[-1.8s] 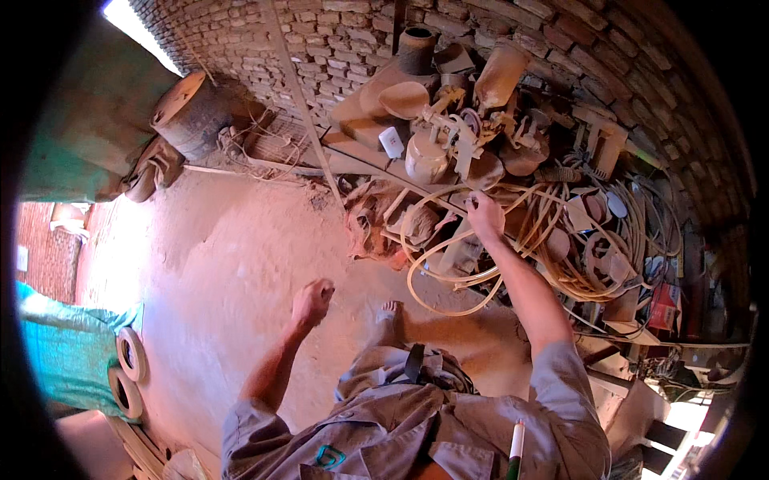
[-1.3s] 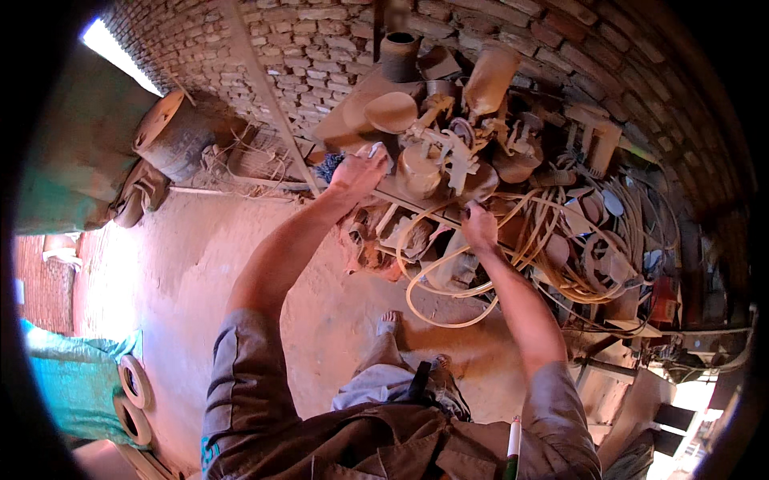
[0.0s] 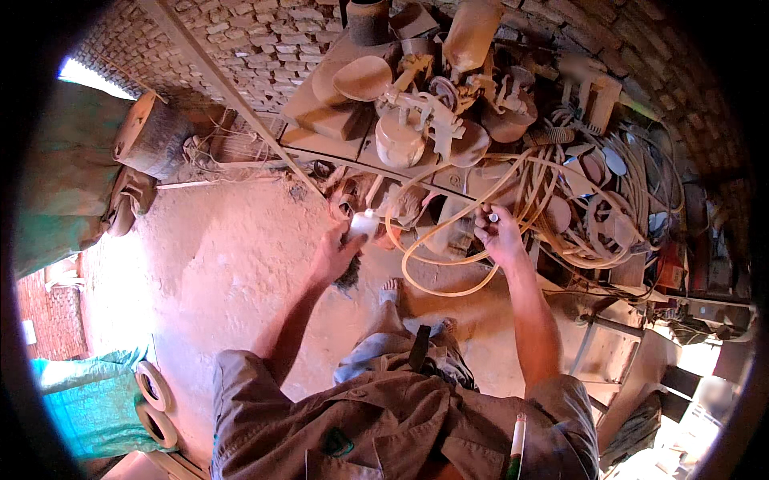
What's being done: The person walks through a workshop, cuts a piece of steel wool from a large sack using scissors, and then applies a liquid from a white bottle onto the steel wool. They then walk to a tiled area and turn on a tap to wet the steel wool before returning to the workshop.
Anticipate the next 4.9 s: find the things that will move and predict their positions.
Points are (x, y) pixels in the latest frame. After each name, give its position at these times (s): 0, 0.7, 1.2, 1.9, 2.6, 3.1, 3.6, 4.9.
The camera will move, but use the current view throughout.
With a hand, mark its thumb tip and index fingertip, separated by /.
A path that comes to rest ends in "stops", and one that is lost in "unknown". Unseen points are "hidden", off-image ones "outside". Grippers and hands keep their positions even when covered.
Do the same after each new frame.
small white plastic bottle: (362, 227) (389, 248) (392, 286) (427, 299) (521, 461) outside outside outside
dark wad of steel wool: (348, 274) (373, 297) (380, 327) (407, 338) (500, 478) outside outside outside
small white nozzle tip: (494, 217) (465, 188) hidden hidden hidden hidden hidden outside
left hand: (364, 238)/(361, 227) (388, 261)/(387, 244) (389, 299)/(391, 283) (426, 311)/(429, 285) (515, 479)/(516, 475) outside outside outside
right hand: (491, 207)/(486, 212) (463, 191)/(472, 189) (463, 185)/(470, 183) (473, 257)/(471, 256) outside outside outside outside

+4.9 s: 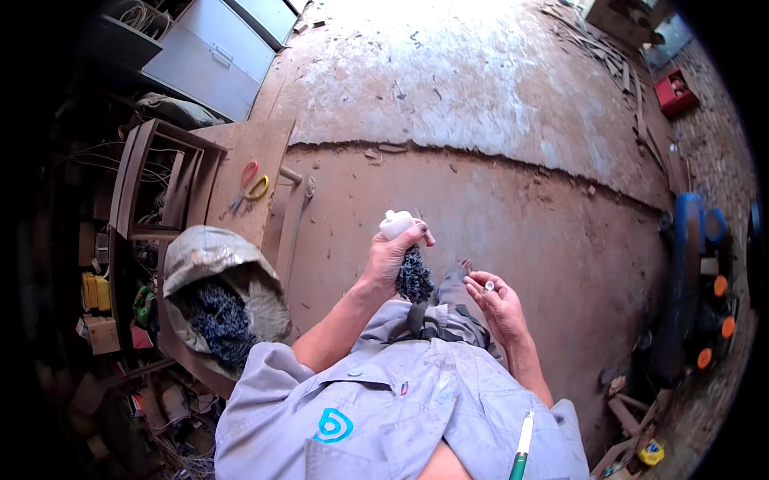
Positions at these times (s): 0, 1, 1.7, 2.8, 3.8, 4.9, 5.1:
small white plastic bottle: (398, 226) outside outside outside outside outside outside
dark wad of steel wool: (413, 276) outside outside outside outside outside outside
small white nozzle tip: (489, 286) outside outside outside outside outside outside
left hand: (420, 230)/(422, 230) outside outside outside outside outside outside
right hand: (485, 284)/(478, 275) outside outside outside outside outside outside

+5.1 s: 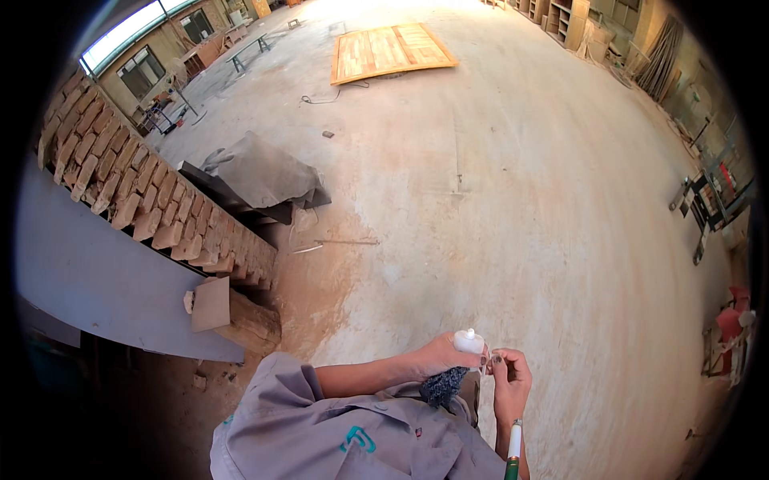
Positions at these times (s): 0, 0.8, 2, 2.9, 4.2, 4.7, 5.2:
small white plastic bottle: (469, 343) (528, 131) (507, 19) (492, 7) outside outside outside
dark wad of steel wool: (442, 385) (527, 144) (513, 22) (497, 9) outside outside outside
small white nozzle tip: (493, 359) (539, 135) (515, 22) (497, 8) outside outside outside
left hand: (480, 362)/(486, 356) (538, 136)/(538, 136) (513, 19)/(513, 22) (497, 7)/(497, 8) outside outside outside
right hand: (496, 361)/(495, 356) (542, 137)/(543, 136) (517, 22)/(514, 22) (498, 7)/(496, 8) outside outside outside

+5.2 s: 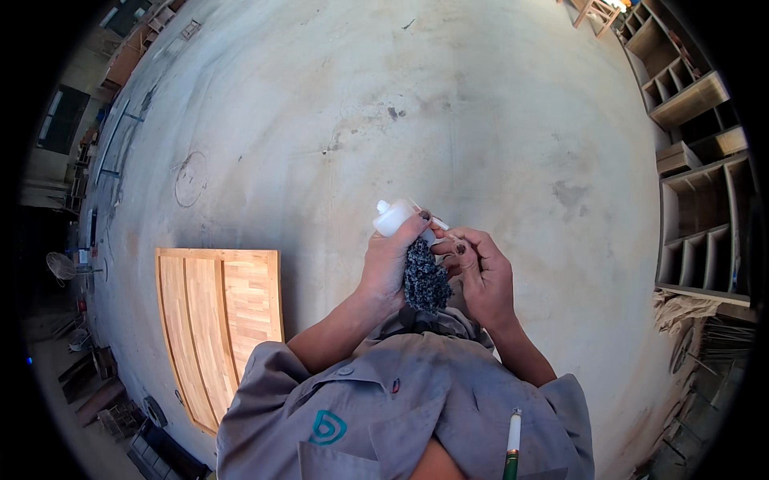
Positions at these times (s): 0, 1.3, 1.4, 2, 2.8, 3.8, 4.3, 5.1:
small white plastic bottle: (394, 217) outside outside outside outside outside outside outside
dark wad of steel wool: (425, 277) outside outside outside outside outside hidden hidden
small white nozzle tip: (449, 232) outside outside outside outside outside outside outside
left hand: (424, 213)/(427, 216) outside outside outside outside outside outside outside
right hand: (464, 242)/(452, 232) outside outside outside outside outside outside outside

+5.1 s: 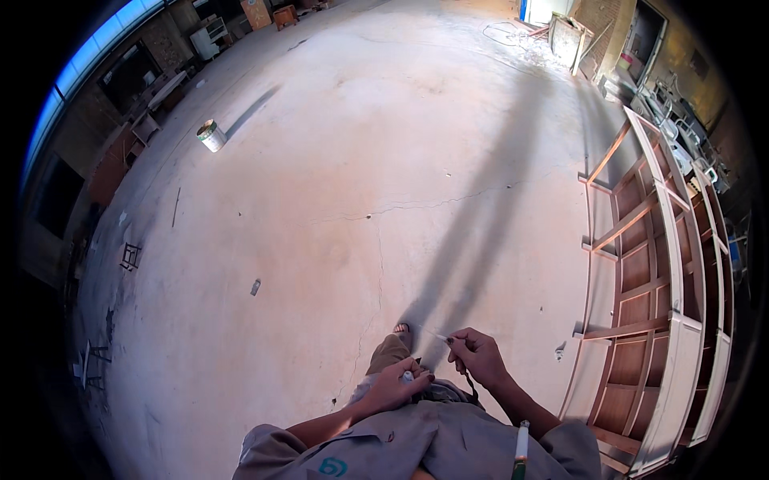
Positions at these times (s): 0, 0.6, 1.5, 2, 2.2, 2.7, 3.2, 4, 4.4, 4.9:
small white plastic bottle: (407, 378) (485, 130) (535, 40) (567, 41) (567, 40) (584, 35) (595, 37) (614, 42) (614, 39) (624, 44)
small white nozzle tip: (443, 338) (508, 163) (554, 65) (580, 61) (582, 53) (596, 53) (608, 51) (617, 57) (619, 51) (624, 55)
left hand: (429, 378)/(418, 379) (483, 177)/(482, 179) (533, 61)/(533, 64) (563, 55)/(563, 58) (562, 53)/(561, 54) (582, 45)/(581, 46) (591, 46)/(590, 46) (613, 52)/(613, 53) (614, 49)/(612, 49) (623, 52)/(622, 52)
right hand: (453, 341)/(448, 343) (516, 167)/(512, 169) (558, 66)/(556, 68) (584, 62)/(582, 63) (585, 54)/(583, 55) (597, 54)/(596, 54) (609, 51)/(608, 52) (618, 56)/(617, 57) (619, 51)/(618, 51) (626, 55)/(625, 56)

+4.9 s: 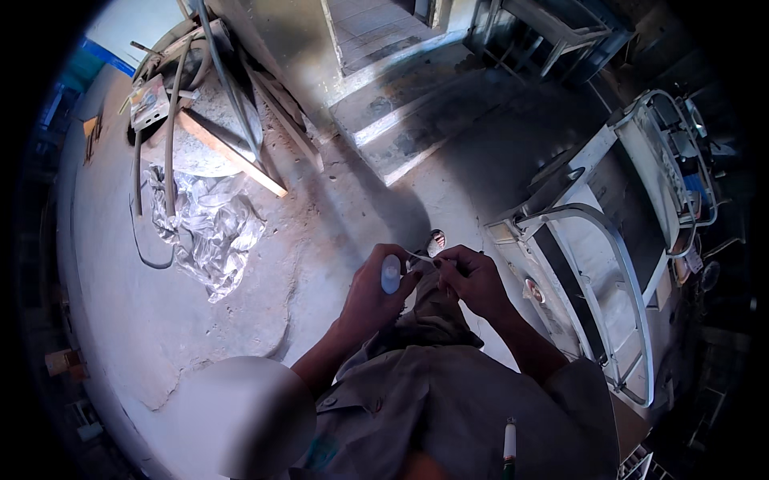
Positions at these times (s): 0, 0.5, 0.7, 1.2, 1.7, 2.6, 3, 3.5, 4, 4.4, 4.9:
small white plastic bottle: (390, 274) (484, 115) (524, 88) (596, 136) (585, 215) (588, 200) (587, 197) (587, 197) (587, 197) (587, 197) hidden
dark wad of steel wool: hidden hidden hidden hidden (572, 190) (566, 195) (567, 189) (608, 202) (595, 220) (611, 211) hidden
small white nozzle tip: (428, 259) (532, 138) (554, 139) (585, 127) (598, 171) (614, 164) (607, 149) (611, 167) (623, 201) (628, 192) (640, 198)
left hand: (414, 275)/(403, 259) (479, 136)/(482, 133) (515, 107)/(519, 101) (583, 150)/(588, 147) (573, 218)/(576, 220) (583, 206)/(584, 211) (591, 199)/(586, 200) (632, 203)/(627, 211) (626, 233)/(601, 235) (617, 210)/(618, 221) (632, 207)/(638, 217)
right hand: (441, 264)/(437, 264) (542, 142)/(536, 143) (559, 140)/(552, 142) (591, 133)/(582, 133) (602, 174)/(595, 172) (619, 168)/(611, 166) (612, 153)/(605, 151) (615, 171)/(607, 169) (624, 206)/(619, 201) (629, 198)/(624, 191) (639, 204)/(637, 198)

